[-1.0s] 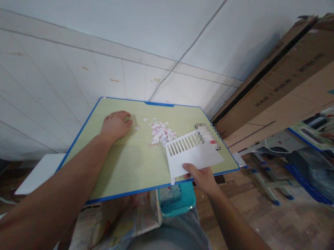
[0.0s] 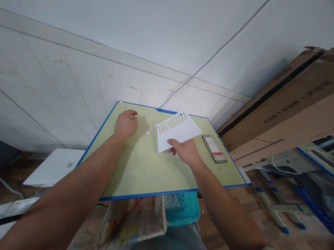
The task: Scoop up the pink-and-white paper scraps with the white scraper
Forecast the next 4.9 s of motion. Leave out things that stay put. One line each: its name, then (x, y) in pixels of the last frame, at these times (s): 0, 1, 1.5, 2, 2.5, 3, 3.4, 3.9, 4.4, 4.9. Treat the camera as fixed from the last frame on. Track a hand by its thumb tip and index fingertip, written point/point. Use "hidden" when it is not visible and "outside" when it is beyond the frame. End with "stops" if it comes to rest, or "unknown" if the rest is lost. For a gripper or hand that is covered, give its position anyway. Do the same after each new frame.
white slotted scraper: (176, 131) (181, 131) (179, 137) (180, 135) (181, 143) (192, 155) (187, 160) (187, 161) (181, 164) (179, 166)
right hand: (167, 143)/(168, 148) (171, 140)/(174, 146) (168, 147)/(170, 152) (169, 144)/(170, 149) (169, 153)/(170, 162) (179, 163)/(182, 176) (173, 171)/(176, 187) (171, 171)/(175, 185) (166, 176)/(173, 190) (165, 181)/(170, 193)

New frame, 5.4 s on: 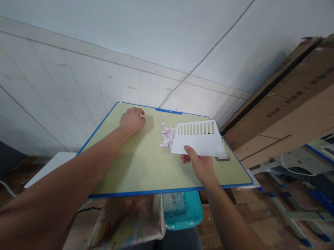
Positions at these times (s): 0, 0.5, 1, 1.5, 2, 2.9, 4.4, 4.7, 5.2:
white slotted scraper: (198, 138) (181, 130) (175, 133) (173, 137) (171, 140) (171, 148) (188, 126) (184, 128) (182, 130)
right hand: (182, 145)/(182, 154) (169, 142)/(173, 149) (165, 146)/(170, 154) (165, 153)/(173, 161) (165, 158)/(173, 165) (160, 170)/(166, 180) (174, 136)/(180, 146) (171, 141)/(179, 151) (169, 145)/(177, 154)

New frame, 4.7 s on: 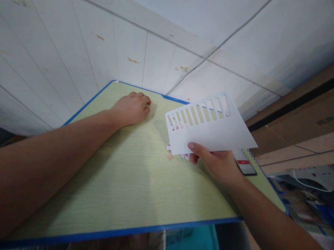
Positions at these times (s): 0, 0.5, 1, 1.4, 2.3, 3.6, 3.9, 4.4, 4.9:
white slotted scraper: (207, 126) (203, 130) (202, 132) (196, 137) (185, 146) (173, 163) (172, 165) (195, 145) (211, 128)
small pink paper scrap: (170, 157) (167, 161) (166, 164) (163, 173) (156, 192) (145, 222) (147, 225) hidden hidden
right hand: (183, 144)/(195, 160) (180, 149)/(191, 164) (184, 153)/(190, 168) (176, 158)/(187, 174) (170, 173)/(180, 186) (162, 198)/(171, 210) (163, 201)/(175, 214) (175, 170)/(182, 190) (190, 144)/(196, 158)

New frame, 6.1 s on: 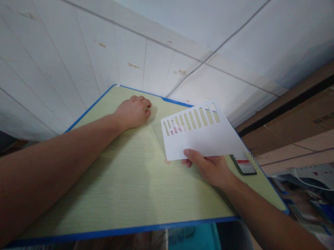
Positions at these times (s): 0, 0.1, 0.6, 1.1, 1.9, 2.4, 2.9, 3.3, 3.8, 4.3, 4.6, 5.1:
white slotted scraper: (199, 133) (201, 132) (198, 134) (198, 136) (191, 141) (189, 142) (185, 144) (186, 144) (179, 152) (174, 160) (171, 163) (169, 168)
small pink paper scrap: (166, 162) (168, 160) (166, 164) (165, 167) (159, 176) (159, 179) (156, 187) (155, 189) (149, 201) (147, 215) (149, 222) (150, 230)
right hand: (182, 151)/(186, 164) (182, 150)/(186, 163) (181, 153)/(185, 166) (180, 156)/(186, 169) (174, 162)/(184, 177) (173, 165)/(183, 181) (172, 168)/(178, 181) (171, 169)/(178, 181) (165, 180)/(173, 188) (161, 193)/(171, 210) (160, 197)/(169, 205) (157, 210)/(168, 205)

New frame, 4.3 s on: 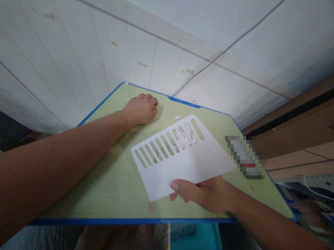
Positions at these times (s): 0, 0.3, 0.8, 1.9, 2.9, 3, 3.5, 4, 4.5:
white slotted scraper: (179, 157) (177, 160) (174, 165) (217, 125) (211, 127) (212, 127) (214, 125) (217, 126) (219, 126)
small pink paper scrap: (152, 207) (154, 213) (155, 221) hidden hidden hidden hidden hidden hidden
right hand: (166, 188)/(175, 205) (165, 191)/(173, 200) (162, 203)/(172, 200) (195, 139)/(201, 153) (192, 141)/(196, 153) (191, 141)/(196, 154) (194, 138)/(197, 151) (197, 140)/(202, 150) (199, 139)/(203, 150)

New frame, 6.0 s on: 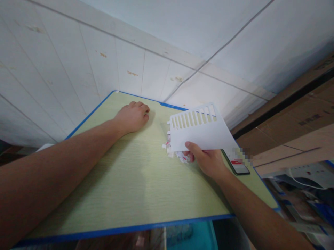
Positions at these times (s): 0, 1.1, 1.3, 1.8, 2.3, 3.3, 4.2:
white slotted scraper: (200, 129) (195, 132) (195, 132) (200, 130) (193, 135) (180, 153) (200, 163)
small white paper scrap: (164, 146) (162, 156) (162, 155) (165, 153) (165, 159) (176, 200) hidden
left hand: (146, 114)/(148, 113) (146, 114)/(148, 113) (146, 114)/(148, 113) (146, 114)/(148, 113) (146, 114)/(148, 113) (146, 114)/(147, 112) (119, 139)/(120, 132)
right hand: (183, 145)/(189, 156) (178, 146)/(186, 159) (178, 147)/(183, 159) (182, 143)/(188, 155) (177, 151)/(182, 162) (178, 177)/(183, 177) (190, 177)/(196, 182)

